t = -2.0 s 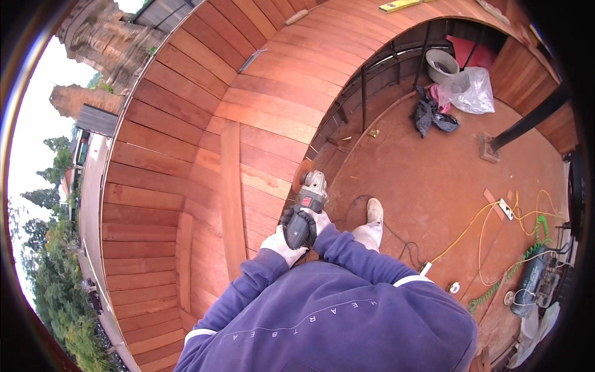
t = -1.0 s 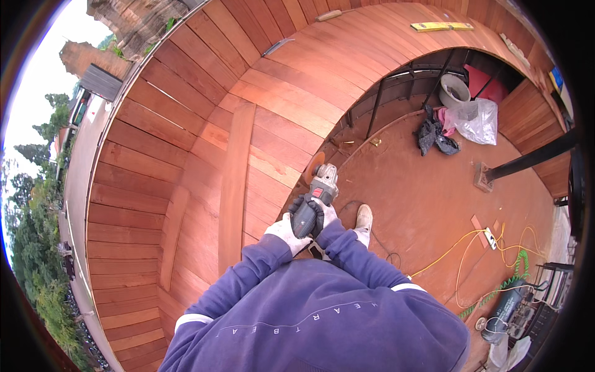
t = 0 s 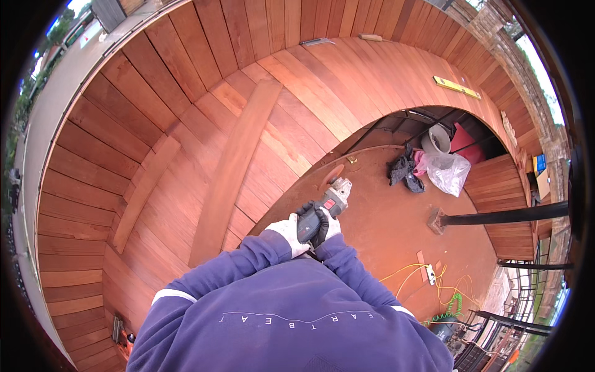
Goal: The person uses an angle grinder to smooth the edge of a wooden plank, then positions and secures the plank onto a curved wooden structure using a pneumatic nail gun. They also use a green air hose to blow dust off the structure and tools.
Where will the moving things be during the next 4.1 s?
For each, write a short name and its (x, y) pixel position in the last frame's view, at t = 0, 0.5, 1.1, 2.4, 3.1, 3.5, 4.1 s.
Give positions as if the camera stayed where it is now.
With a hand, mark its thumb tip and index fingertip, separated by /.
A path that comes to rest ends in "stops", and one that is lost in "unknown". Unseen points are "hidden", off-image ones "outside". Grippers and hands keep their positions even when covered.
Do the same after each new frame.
angle grinder with red disc: (326, 207) (308, 199) (307, 200) (417, 144) (410, 81) stops
long thin wooden plank: (230, 167) (230, 167) (230, 167) (230, 167) (221, 159) (214, 163) (201, 167)
left hand: (308, 246)/(292, 221) (291, 244)/(272, 215) (290, 245)/(274, 220) (398, 178)/(385, 151) (241, 142)/(216, 127) (230, 154)/(206, 143) (219, 145)/(190, 140)
right hand: (316, 210)/(313, 203) (293, 204)/(290, 200) (291, 204)/(289, 199) (398, 146)/(402, 149) (402, 82)/(400, 85) (402, 81)/(400, 87) (406, 85)/(411, 89)

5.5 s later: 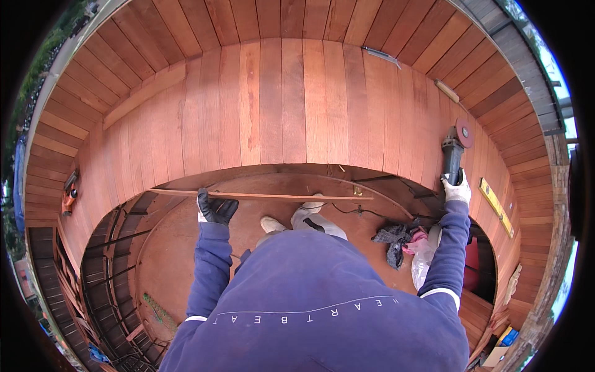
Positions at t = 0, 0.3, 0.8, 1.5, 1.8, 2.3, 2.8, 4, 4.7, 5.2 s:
long thin wooden plank: (256, 196) (265, 192) (287, 180) (274, 177) (274, 178) (276, 176) (293, 183) (295, 181) (298, 186) (301, 185)
left hand: (201, 190)/(215, 192) (209, 186)/(224, 186) (232, 176)/(245, 175) (252, 175)/(262, 174) (255, 175)/(265, 174) (261, 176)/(268, 176) (275, 186)/(280, 192) (277, 190)/(284, 184) (271, 197)/(276, 193) (275, 195)/(279, 192)
right hand: (443, 178)/(462, 168) (438, 182)/(462, 169) (418, 180)/(449, 164) (368, 182)/(370, 169) (368, 184)/(371, 171) (366, 183)/(376, 170) (307, 191)/(305, 188) (306, 188)/(304, 183) (311, 193)/(311, 191) (329, 189)/(328, 186)

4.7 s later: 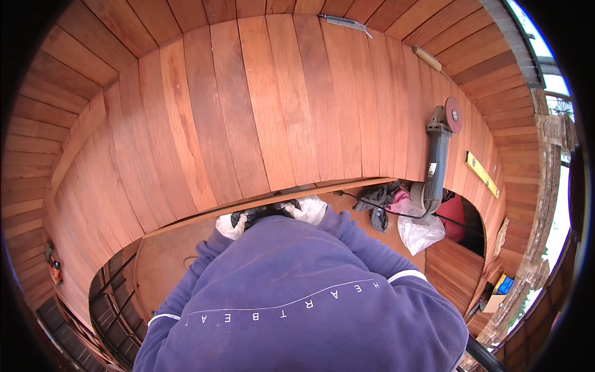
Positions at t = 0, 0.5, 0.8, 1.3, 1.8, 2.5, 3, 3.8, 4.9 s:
angle grinder with red disc: (438, 152) (438, 152) (438, 152) (438, 152) (438, 152) (438, 152) (436, 139) (473, 207) (492, 204)
long thin wooden plank: (268, 200) (270, 202) (271, 201) (274, 201) (270, 202) (283, 218) (277, 200) (378, 209) (419, 189)
left hand: (242, 219)/(245, 213) (245, 218)/(249, 213) (239, 221)/(243, 218) (236, 219)/(240, 215) (234, 219)/(236, 215) (196, 223)/(208, 214) (214, 223)/(224, 216) (352, 203)/(354, 199) (413, 185)/(411, 182)
right hand: (283, 208)/(282, 202) (303, 204)/(301, 200) (301, 206)/(298, 198) (298, 205)/(294, 190) (298, 209)/(296, 197) (382, 212)/(383, 202) (419, 159)/(444, 147) (463, 218)/(478, 215) (495, 201)/(498, 199)

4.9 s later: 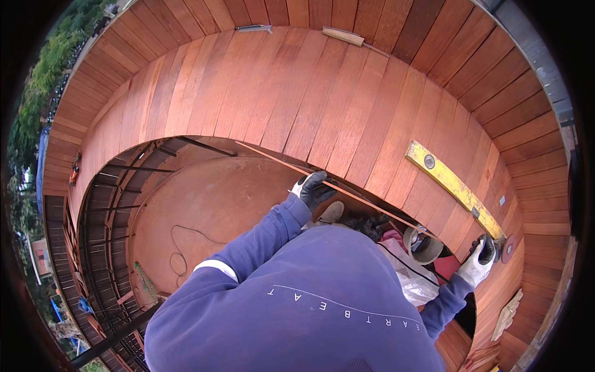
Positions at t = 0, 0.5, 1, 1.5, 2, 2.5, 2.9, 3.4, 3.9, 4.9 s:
left hand: (320, 176)/(323, 175) (323, 174)/(327, 173) (323, 175)/(328, 178) (318, 179)/(323, 178) (322, 193)/(324, 194) (325, 189)/(323, 189) (319, 193)/(318, 194) (309, 195)/(313, 191) (307, 193)/(310, 188) (303, 191)/(305, 186)
right hand: (484, 242)/(493, 241) (352, 212)/(343, 206) (357, 195)/(339, 201) (352, 198)/(335, 203) (339, 211)/(348, 191) (357, 203)/(354, 200) (353, 205)/(349, 205) (350, 200)/(344, 204) (378, 219)/(390, 211) (390, 233)/(390, 230)

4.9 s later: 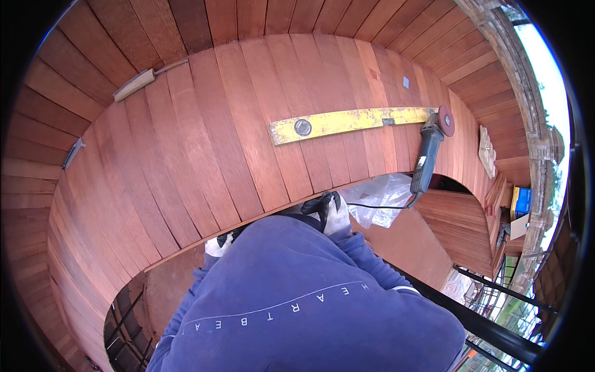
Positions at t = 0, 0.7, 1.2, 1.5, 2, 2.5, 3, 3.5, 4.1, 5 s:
long thin wooden plank: (256, 219) (250, 217) (242, 213) (246, 215) (235, 224) (164, 297) (130, 298) (132, 301) (146, 293) (130, 301)
left hand: (229, 237)/(226, 230) (241, 231)/(239, 225) (249, 222)/(247, 211) (255, 230)/(251, 218) (207, 244)/(201, 237) (139, 320)/(138, 309) (113, 315)/(117, 309) (123, 314)/(131, 307) (145, 273)/(141, 262) (121, 312)/(125, 302)
right hand: (325, 201)/(322, 197) (327, 197)/(331, 190) (340, 182)/(342, 173) (324, 194)/(327, 181) (320, 191)/(313, 189) (191, 266)/(201, 277) (137, 278)/(145, 282) (139, 279)/(144, 282) (141, 265)/(144, 265) (147, 266)/(150, 267)

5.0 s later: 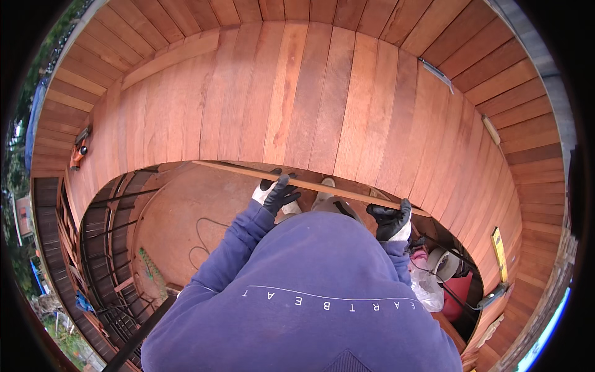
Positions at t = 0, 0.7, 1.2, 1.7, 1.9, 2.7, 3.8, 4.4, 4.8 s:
long thin wooden plank: (314, 187) (311, 186) (317, 188) (317, 195) (323, 190) (325, 186) (316, 214) (421, 157) (416, 140)
left hand: (290, 180)/(290, 174) (302, 191)/(305, 182) (296, 190)/(295, 184) (287, 191)/(285, 184) (286, 189)/(285, 182) (281, 187)/(279, 179) (305, 226)/(314, 225) (267, 117)/(259, 97) (258, 110)/(246, 86)
right hand: (405, 203)/(388, 200) (409, 204)/(382, 211) (386, 213)/(383, 212) (380, 219)/(378, 219) (378, 216)/(376, 216) (377, 213)/(376, 213) (394, 231)/(383, 224) (472, 225)/(470, 216) (472, 191)/(465, 187)

